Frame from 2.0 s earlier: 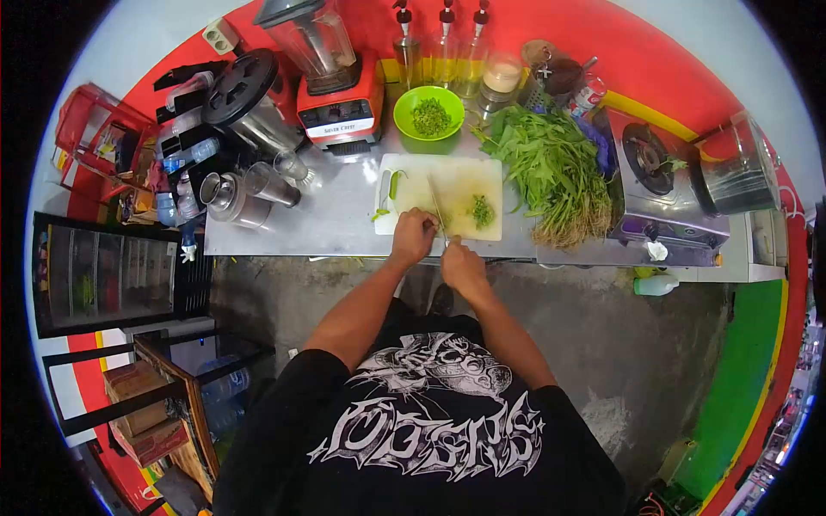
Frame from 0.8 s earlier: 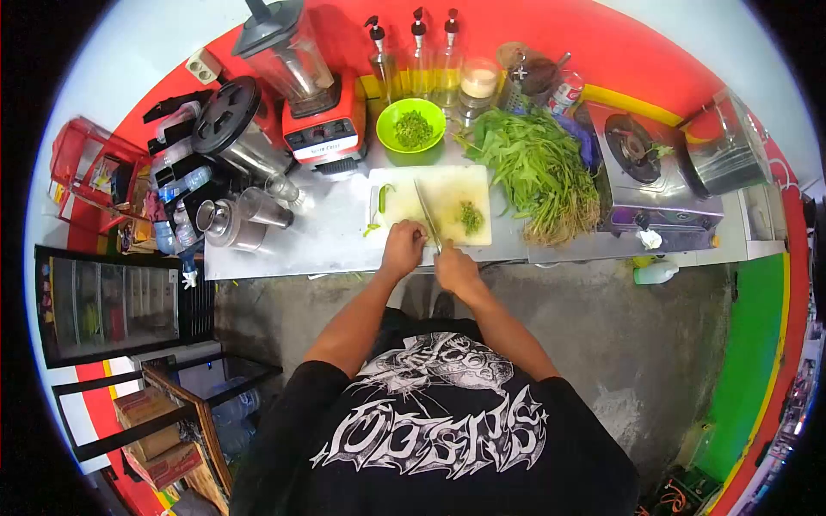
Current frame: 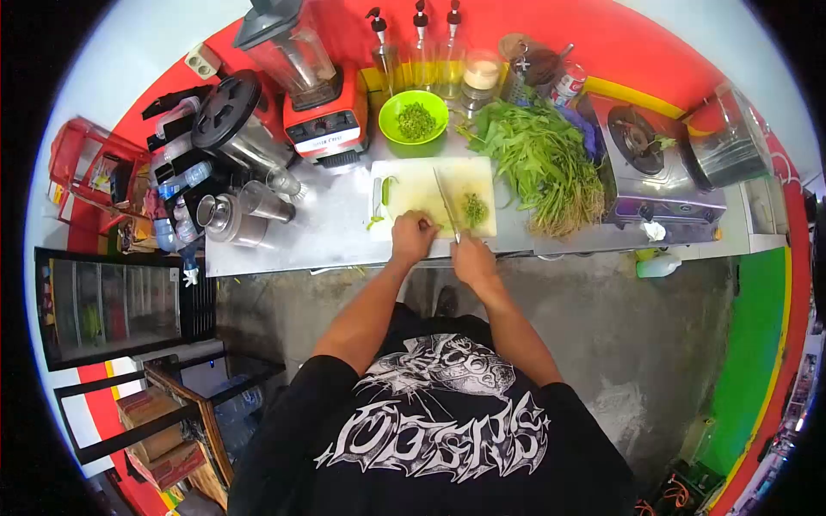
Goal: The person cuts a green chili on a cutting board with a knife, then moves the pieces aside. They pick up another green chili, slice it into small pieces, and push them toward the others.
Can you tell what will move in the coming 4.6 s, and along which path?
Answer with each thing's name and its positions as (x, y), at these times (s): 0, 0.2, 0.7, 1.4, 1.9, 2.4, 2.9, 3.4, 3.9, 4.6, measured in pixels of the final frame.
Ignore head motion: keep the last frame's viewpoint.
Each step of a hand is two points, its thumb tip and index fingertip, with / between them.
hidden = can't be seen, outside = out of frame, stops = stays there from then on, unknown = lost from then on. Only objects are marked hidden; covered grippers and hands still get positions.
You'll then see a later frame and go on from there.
kitchen knife: (448, 206) (449, 208) (445, 204) (442, 203) (440, 207) (437, 204) (436, 206) stops

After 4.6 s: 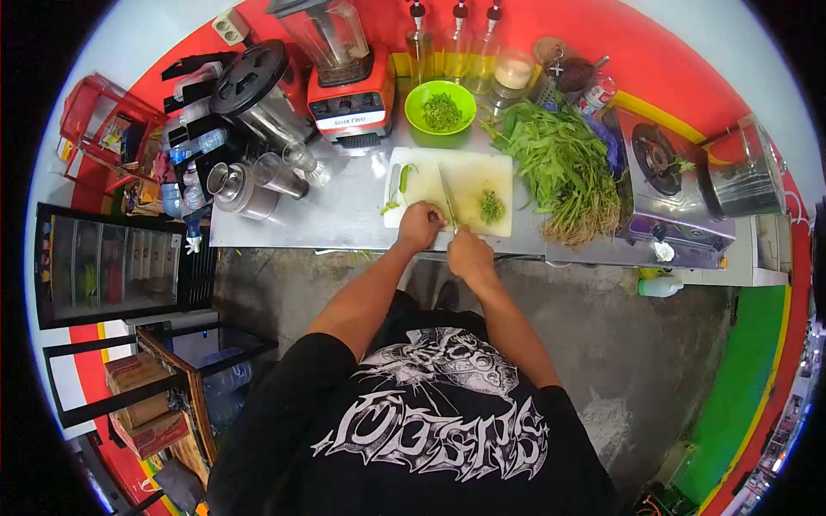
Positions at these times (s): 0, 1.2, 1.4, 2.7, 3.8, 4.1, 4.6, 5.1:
kitchen knife: (449, 200) (446, 201) (444, 199) (443, 205) (478, 197) (471, 194) (478, 200) (494, 200)
left hand: (445, 221)/(438, 219) (444, 218)/(438, 214) (443, 219)/(439, 214) (438, 219)/(437, 218) (415, 231)/(419, 223) (414, 232)/(419, 225) (457, 240)/(476, 206) (457, 239)/(493, 212)
right hand: (456, 240)/(463, 235) (461, 240)/(465, 238) (458, 238)/(462, 234) (449, 247)/(460, 242) (473, 229)/(485, 229) (471, 231)/(484, 231) (476, 228)/(476, 234) (491, 228)/(490, 235)

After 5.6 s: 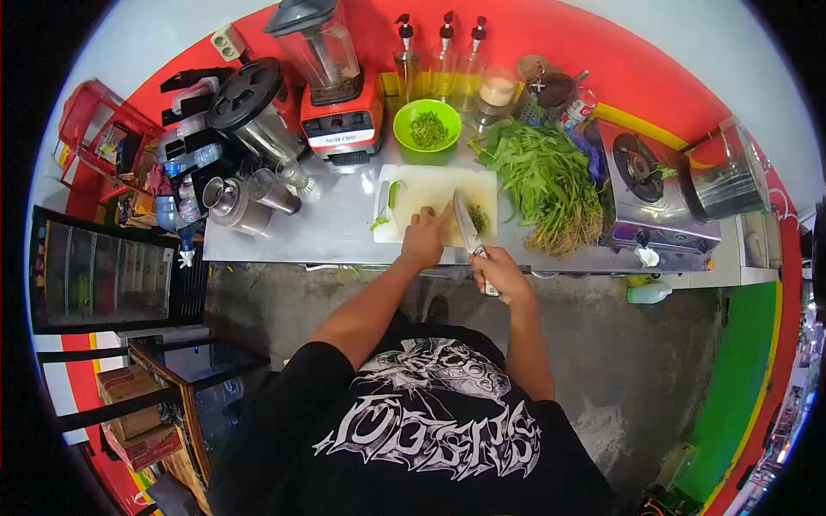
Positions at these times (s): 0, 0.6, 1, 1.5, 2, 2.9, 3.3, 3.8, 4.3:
kitchen knife: (467, 228) (453, 217) (460, 216) (452, 222) (460, 234) (451, 225) (455, 225) (452, 225) (475, 220)
left hand: (433, 235)/(452, 199) (436, 223)/(451, 216) (443, 244)/(453, 213) (441, 247)/(472, 233) (433, 230)/(458, 214) (372, 221)/(366, 205) (381, 220)/(380, 214) (379, 224)/(378, 215) (383, 220)/(384, 211)
right hand: (470, 256)/(473, 263) (461, 246)/(467, 250) (469, 245)/(477, 246) (470, 252)/(477, 245) (476, 257)/(484, 256) (468, 250)/(465, 267) (470, 252)/(463, 266) (472, 254)/(474, 257) (494, 250)/(495, 251)

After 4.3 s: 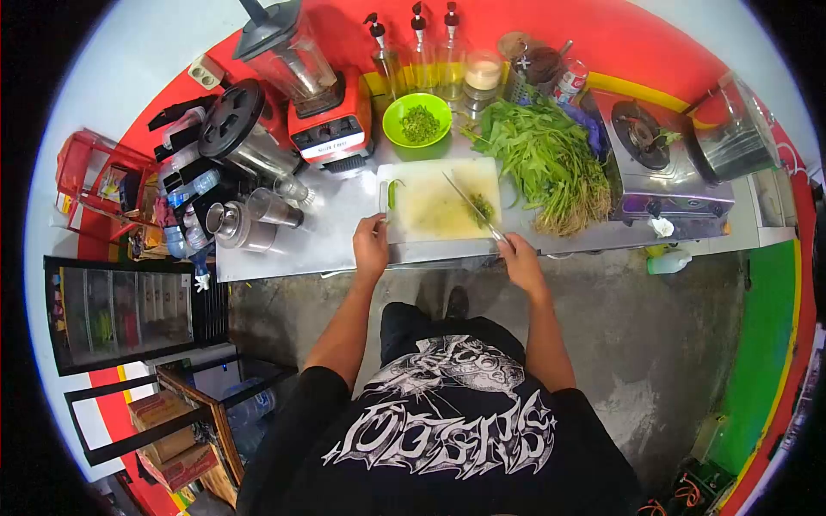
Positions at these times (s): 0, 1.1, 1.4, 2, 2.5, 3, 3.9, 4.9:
kitchen knife: (476, 210) (472, 205) (470, 205) (474, 193) (480, 189) (453, 205) (450, 200) (446, 202)
small green chili: (383, 223) (431, 223) (433, 222) (428, 222) (434, 221) stops
left hand: (383, 222)/(384, 212) (430, 230)/(434, 219) (432, 229)/(434, 218) (428, 225)/(428, 214) (437, 224)/(435, 220) stops
right hand: (499, 239)/(501, 239) (486, 235)/(492, 238) (481, 236)/(489, 236) (482, 225)/(486, 228) (486, 217)/(494, 225) (464, 237)/(473, 232) (465, 239)/(476, 229) (460, 241)/(470, 235)

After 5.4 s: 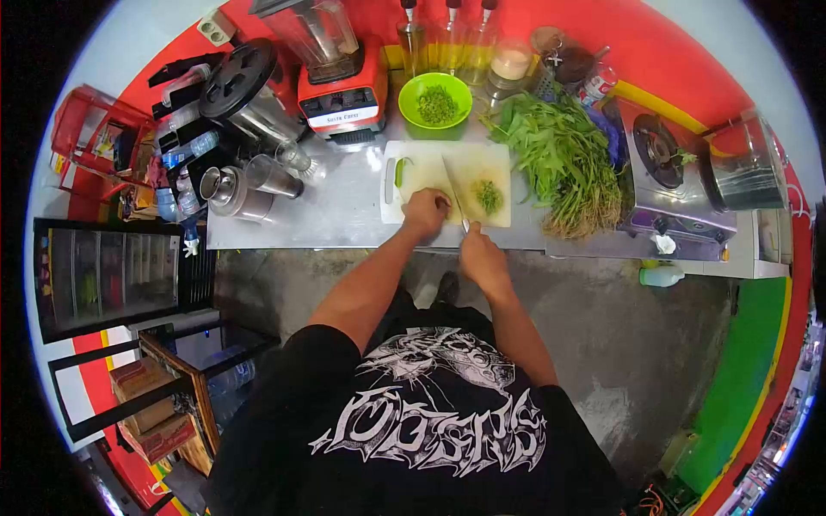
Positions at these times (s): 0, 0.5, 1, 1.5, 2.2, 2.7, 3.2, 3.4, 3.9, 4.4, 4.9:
left hand: (444, 204)/(449, 203) (445, 205)/(448, 203) (447, 206)/(446, 203) (445, 207)/(443, 203) (442, 209)/(442, 204) (442, 210)/(444, 204) (443, 208)/(442, 203) (441, 207)/(441, 203) (439, 204)/(441, 201) (437, 207)/(434, 194) (446, 208)/(445, 204)
right hand: (470, 238)/(475, 232) (469, 237)/(473, 233) (470, 242)/(476, 234) (467, 251)/(473, 241) (462, 247)/(474, 242) (458, 234)/(469, 234) (453, 237)/(464, 235) (450, 231)/(462, 231) (452, 232)/(464, 228) (465, 230)/(475, 225) (463, 234)/(472, 229)

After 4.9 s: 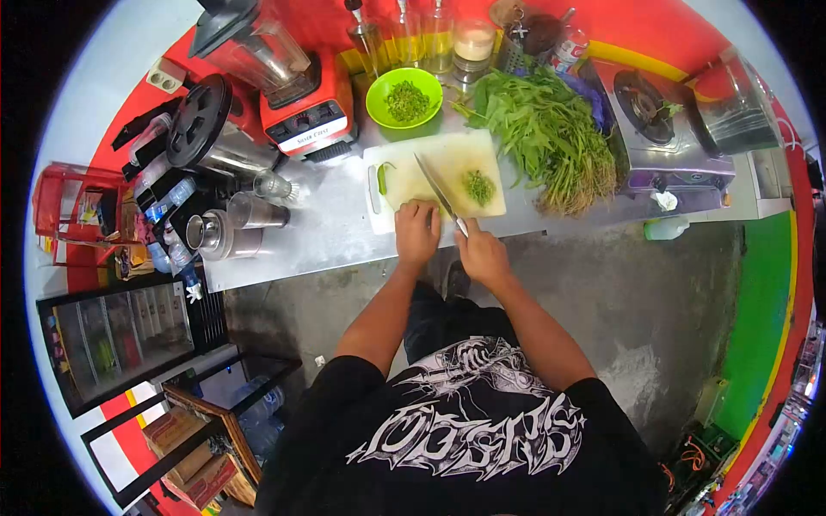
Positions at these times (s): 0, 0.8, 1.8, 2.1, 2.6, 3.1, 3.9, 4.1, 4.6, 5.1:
kitchen knife: (441, 195) (438, 199) (429, 191) (432, 196) (429, 192) (424, 189) (428, 194) (417, 202) (464, 181) (411, 213)
long green chili: (382, 178) (382, 178) (382, 178) (382, 178) (382, 178) (382, 178) (382, 178) (382, 178) (385, 177) (351, 179)
left hand: (436, 208)/(434, 204) (436, 208)/(434, 204) (427, 214)/(425, 202) (428, 209)/(425, 201) (422, 208)/(424, 203) (420, 206)/(421, 203) (394, 217)/(397, 203) (381, 216)/(381, 196) (389, 209)/(383, 190) (349, 193)/(347, 186)
right hand: (458, 231)/(467, 224) (461, 246)/(464, 237) (447, 235)/(456, 227) (452, 240)/(457, 229) (445, 239)/(455, 231) (439, 233)/(450, 224) (438, 239)/(451, 231) (430, 245)/(442, 236) (473, 227)/(486, 213) (433, 251)/(444, 240)

